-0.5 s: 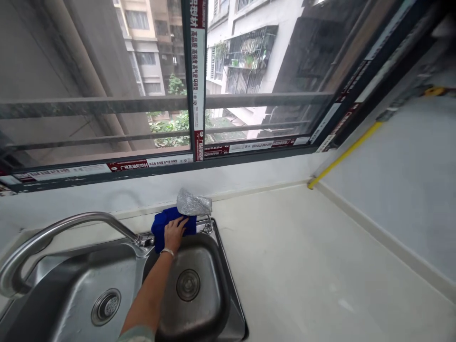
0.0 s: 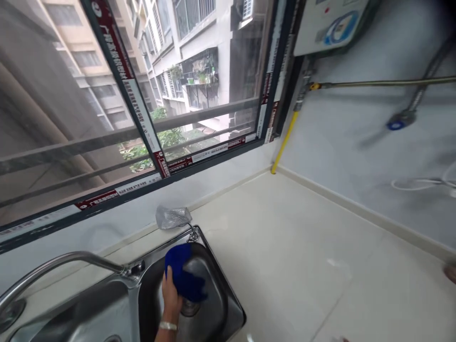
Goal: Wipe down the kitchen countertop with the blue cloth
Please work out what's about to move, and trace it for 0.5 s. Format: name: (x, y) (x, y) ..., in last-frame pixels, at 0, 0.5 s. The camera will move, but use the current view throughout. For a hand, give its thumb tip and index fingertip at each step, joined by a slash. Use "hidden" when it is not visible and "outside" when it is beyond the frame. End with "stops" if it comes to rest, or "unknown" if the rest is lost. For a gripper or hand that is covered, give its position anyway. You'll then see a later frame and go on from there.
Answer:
blue cloth: (184, 271) (233, 249)
left hand: (171, 266)/(175, 262) (236, 257)/(237, 250)

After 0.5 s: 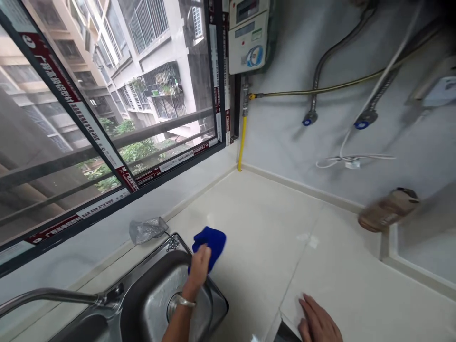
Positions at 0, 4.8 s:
blue cloth: (209, 247) (305, 267)
left hand: (211, 253)/(214, 248) (320, 288)/(331, 268)

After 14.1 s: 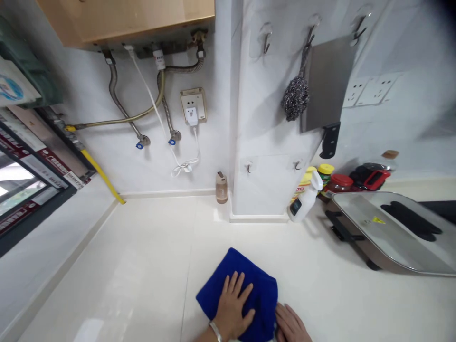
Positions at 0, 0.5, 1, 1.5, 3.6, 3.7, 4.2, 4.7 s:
blue cloth: (239, 294) (152, 274) (197, 269) (244, 288) (281, 247) (286, 251) (328, 319) (245, 265)
left hand: (252, 314)/(252, 286) (164, 270)/(160, 257) (210, 268)/(203, 253) (253, 305)/(258, 282) (299, 263)/(297, 244) (304, 270)/(305, 251) outside/(356, 336) (250, 275)/(255, 260)
right hand: (282, 329)/(269, 313) (283, 328)/(269, 310) (284, 327)/(267, 307) (299, 327)/(289, 323) unknown

